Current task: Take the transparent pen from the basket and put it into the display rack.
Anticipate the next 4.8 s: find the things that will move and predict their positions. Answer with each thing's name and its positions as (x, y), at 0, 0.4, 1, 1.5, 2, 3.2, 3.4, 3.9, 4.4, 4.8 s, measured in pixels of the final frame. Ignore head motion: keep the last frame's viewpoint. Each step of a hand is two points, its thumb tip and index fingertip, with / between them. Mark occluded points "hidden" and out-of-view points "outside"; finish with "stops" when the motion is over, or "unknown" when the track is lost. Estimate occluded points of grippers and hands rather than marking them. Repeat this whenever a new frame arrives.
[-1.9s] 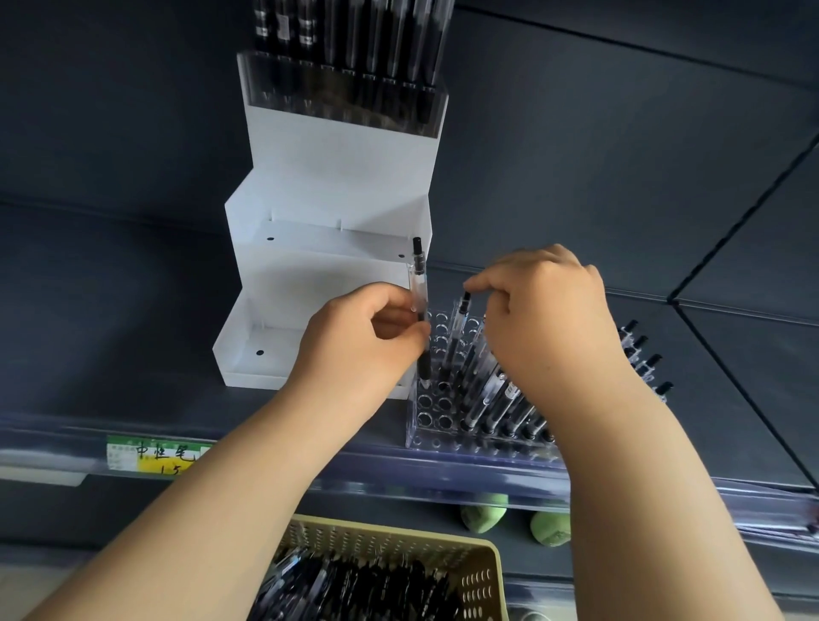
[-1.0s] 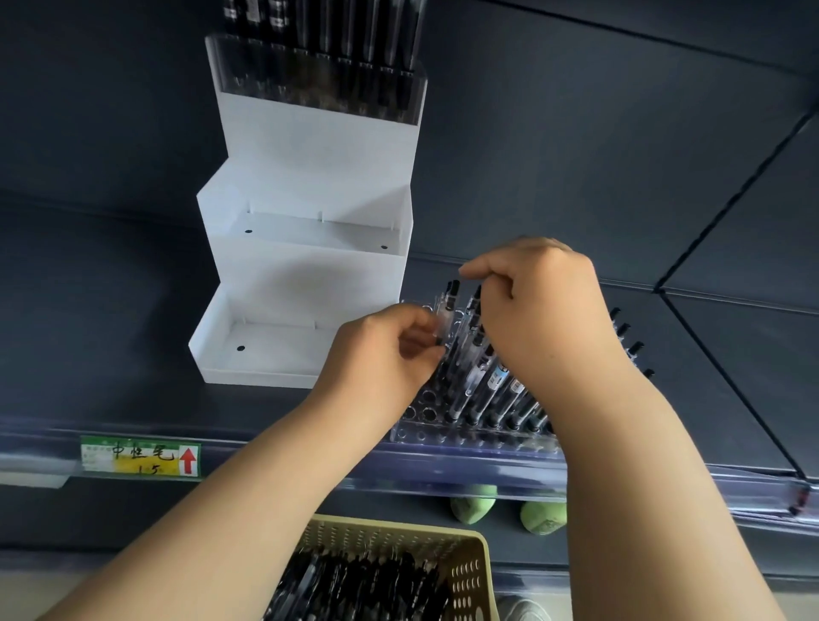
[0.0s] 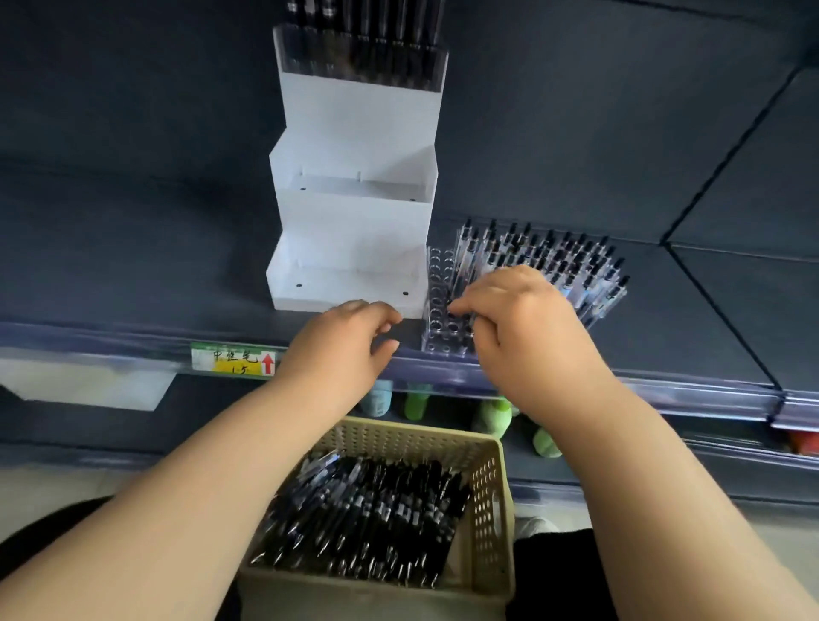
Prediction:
transparent pen with black grip: hidden hidden hidden hidden (333, 443) (408, 239) (424, 239) (432, 245) stops
transparent pen with black grip: hidden hidden hidden hidden (358, 478) (513, 168) (510, 193) (487, 216) (471, 234) (469, 240)
left hand: (393, 337)/(399, 311) (313, 466)/(323, 448) (296, 468)/(300, 463) (299, 457)/(307, 455) (309, 465)/(315, 450) (414, 264)/(416, 245) (428, 262)/(434, 242) (438, 270)/(441, 249) stops
right hand: (489, 312)/(456, 308) (474, 476)/(445, 468) (350, 519)/(325, 496) (334, 509)/(314, 486) (355, 452)/(366, 422) (496, 156)/(489, 185) (500, 192)/(519, 169) (485, 190)/(485, 201) (472, 213)/(475, 201) (471, 216)/(472, 206)

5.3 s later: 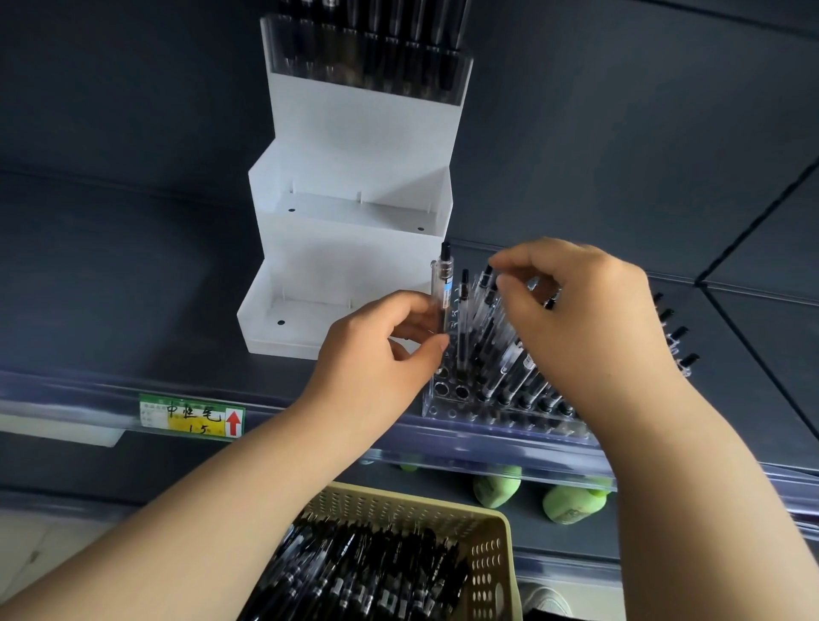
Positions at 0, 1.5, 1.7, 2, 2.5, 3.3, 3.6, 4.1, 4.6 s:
transparent pen with black grip: (443, 306) (436, 310) (439, 310) (450, 314) (462, 319) (484, 355) (476, 367) hidden hidden
transparent pen with black grip: (462, 320) (467, 322) (476, 326) (484, 336) (484, 336) hidden hidden hidden hidden
left hand: (447, 339)/(455, 316) (438, 340)/(444, 316) (441, 339)/(444, 316) (450, 345)/(453, 319) (463, 355)/(470, 328) (478, 373)/(484, 356) (460, 372)/(465, 347) (357, 527)/(372, 482) (210, 586)/(243, 550)
right hand: (507, 272)/(486, 258) (504, 288)/(482, 273) (520, 274)/(484, 268) (541, 272)/(493, 273) (551, 280)/(500, 274) (561, 285)/(511, 277) (562, 288)/(512, 278) (418, 569)/(391, 535) outside/(350, 594)

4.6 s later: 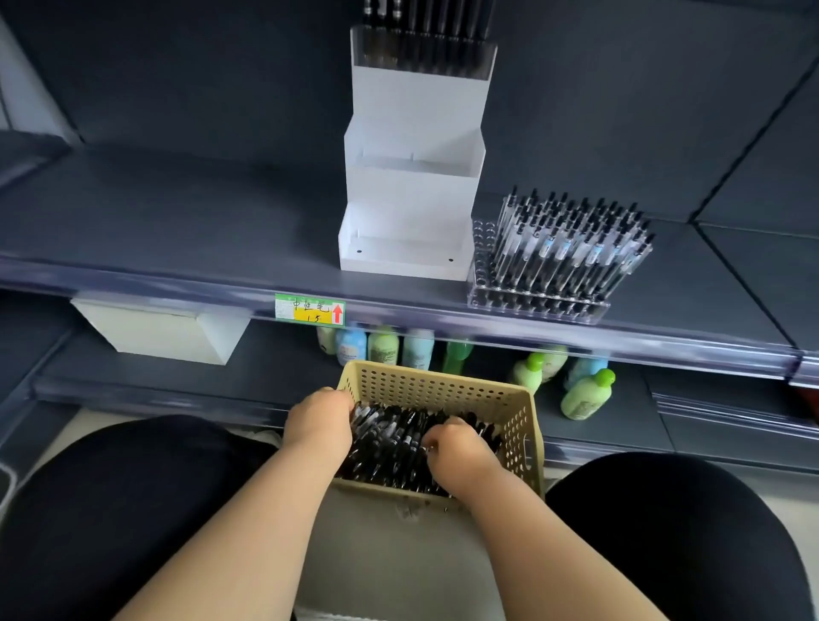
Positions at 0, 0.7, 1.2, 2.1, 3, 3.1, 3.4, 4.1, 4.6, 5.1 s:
transparent pen with black grip: hidden hidden (379, 381) (432, 302) (468, 191) (466, 192) (468, 195) (470, 200) (478, 198) (487, 204)
transparent pen with black grip: hidden hidden hidden (485, 284) (544, 137) (533, 145) (515, 170) (495, 208) stops
left hand: (331, 418)/(346, 404) (346, 420)/(359, 399) (366, 391)/(364, 397) (433, 324)/(440, 313) (474, 213)/(477, 192) (473, 214)/(475, 194) (475, 216)/(478, 197) (477, 218)/(480, 198) (484, 219)/(488, 197) (492, 221)/(495, 207)
right hand: (435, 449)/(420, 438) (380, 439)/(368, 416) (404, 407)/(397, 397) (460, 295)/(443, 292) (545, 120)/(543, 127) (539, 130)/(550, 111) (525, 140)/(521, 137) (511, 177)/(500, 166) (532, 177)/(499, 177) (548, 168)/(518, 160)

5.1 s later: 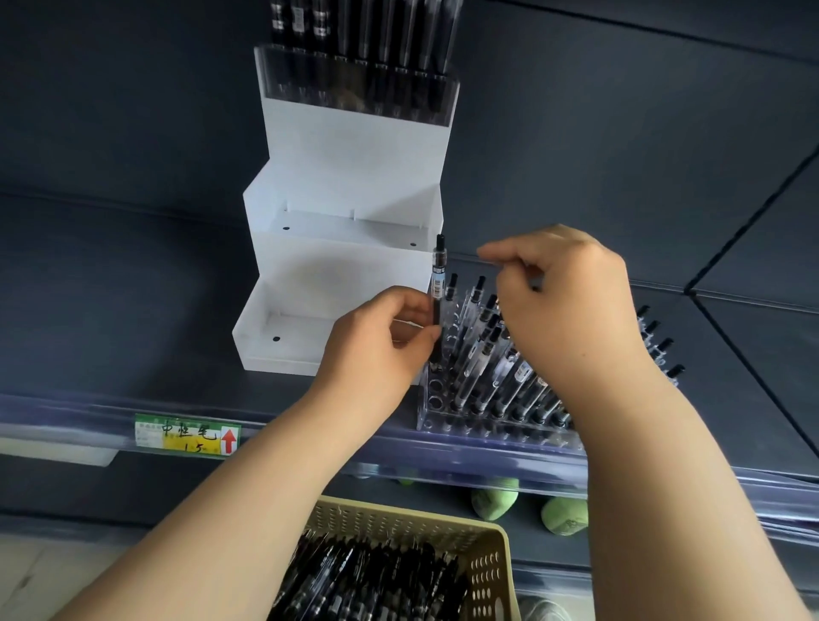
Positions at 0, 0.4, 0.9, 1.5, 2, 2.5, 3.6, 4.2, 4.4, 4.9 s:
transparent pen with black grip: (436, 302) (455, 316) (454, 336) hidden hidden hidden hidden hidden hidden hidden
left hand: (444, 324)/(447, 310) (448, 342)/(451, 326) (448, 336)/(448, 320) (352, 467)/(363, 423) (272, 564)/(290, 526) (257, 562)/(273, 536) (247, 561)/(243, 547) (257, 572)/(252, 563) (257, 567)/(254, 550) (256, 576)/(262, 556)
right hand: (522, 263)/(479, 246) (536, 264)/(492, 247) (537, 262)/(494, 248) (396, 499)/(371, 487) (378, 593)/(357, 580) (358, 609)/(343, 579) (337, 582)/(309, 547) (340, 577)/(320, 540) (362, 569)/(340, 537) (347, 557)/(370, 553)

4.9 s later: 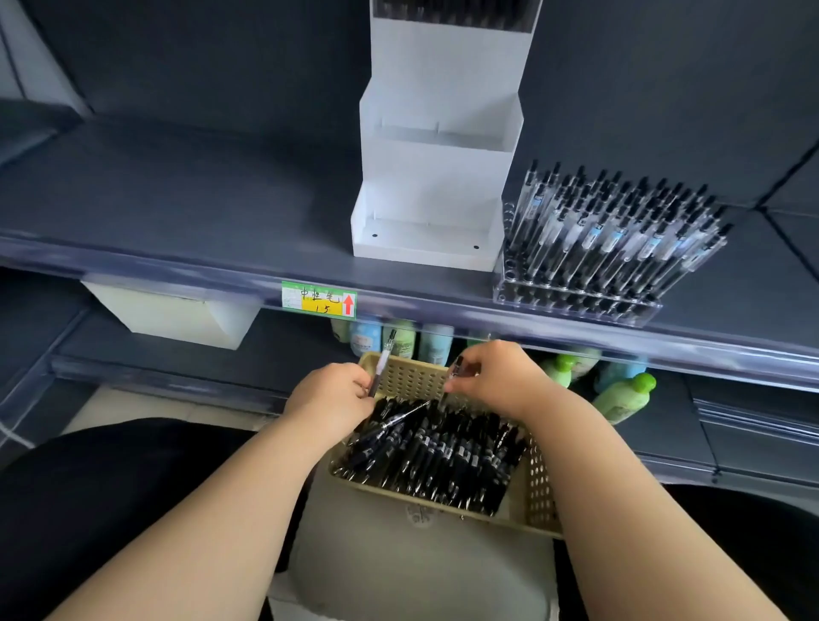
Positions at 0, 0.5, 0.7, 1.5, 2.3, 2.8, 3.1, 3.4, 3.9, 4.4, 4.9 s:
transparent pen with black grip: (379, 373) (424, 273) (445, 195) (509, 177) (504, 182) (509, 187) (519, 198) (530, 216) (529, 236) stops
transparent pen with black grip: (454, 375) (480, 276) (527, 166) (548, 189) (533, 206) (528, 215) hidden hidden hidden hidden hidden
left hand: (374, 397)/(375, 388) (430, 298)/(431, 285) (459, 218)/(459, 205) (520, 205)/(526, 188) (513, 208)/(520, 191) (516, 213)/(523, 195) (522, 226)/(525, 208) (525, 246)/(534, 220) (522, 256)/(528, 242) (519, 256)/(523, 244) (510, 261)/(515, 249)
right hand: (441, 386)/(457, 387) (488, 253)/(489, 239) (552, 123)/(551, 118) (558, 154)/(557, 155) (552, 160)/(546, 164) (551, 168)/(540, 177) (563, 160)/(553, 172) (562, 158)/(552, 170) (568, 159)/(557, 171) (588, 173)/(539, 161) (582, 168)/(539, 152)

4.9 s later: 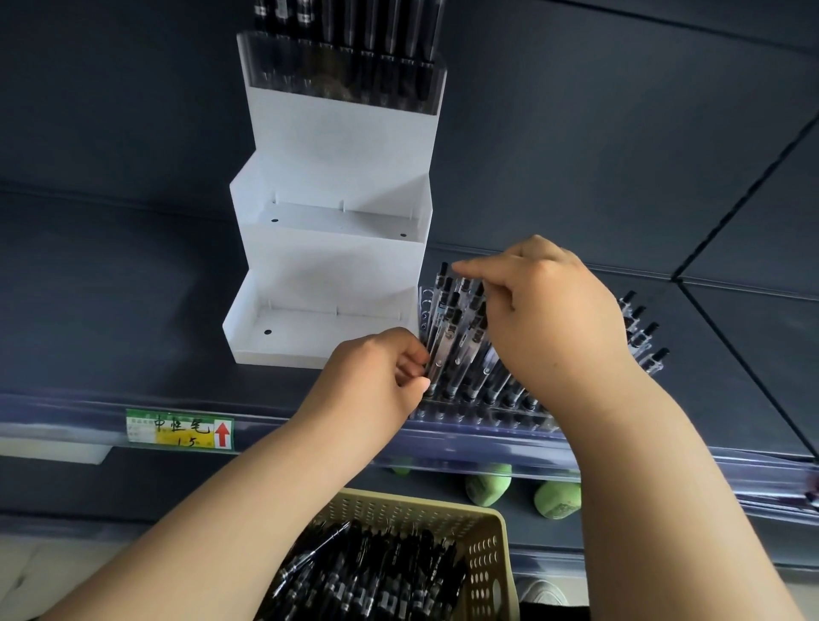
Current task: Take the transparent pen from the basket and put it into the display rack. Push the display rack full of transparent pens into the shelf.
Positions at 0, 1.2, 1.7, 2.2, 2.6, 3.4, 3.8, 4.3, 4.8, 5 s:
clear acrylic pen rack: (509, 365) (509, 365) (509, 365) (509, 365) (467, 278) (342, 165) (338, 185) (339, 190) (335, 182) (335, 182)
left hand: (425, 376)/(431, 360) (450, 412)/(405, 389) (454, 409)/(406, 396) (459, 381)/(405, 397) (393, 306)/(344, 331) (254, 154)/(243, 168) (268, 181)/(248, 185) (271, 186)/(250, 142) (249, 263)/(229, 219) (257, 321)/(245, 265)
right hand: (497, 277)/(448, 254) (550, 430)/(582, 391) (544, 422)/(568, 386) (572, 391)/(605, 355) (513, 319)/(542, 270) (388, 190)/(431, 174) (380, 209)/(428, 200) (385, 219)/(424, 167) (403, 262)/(445, 198) (410, 316)/(449, 246)

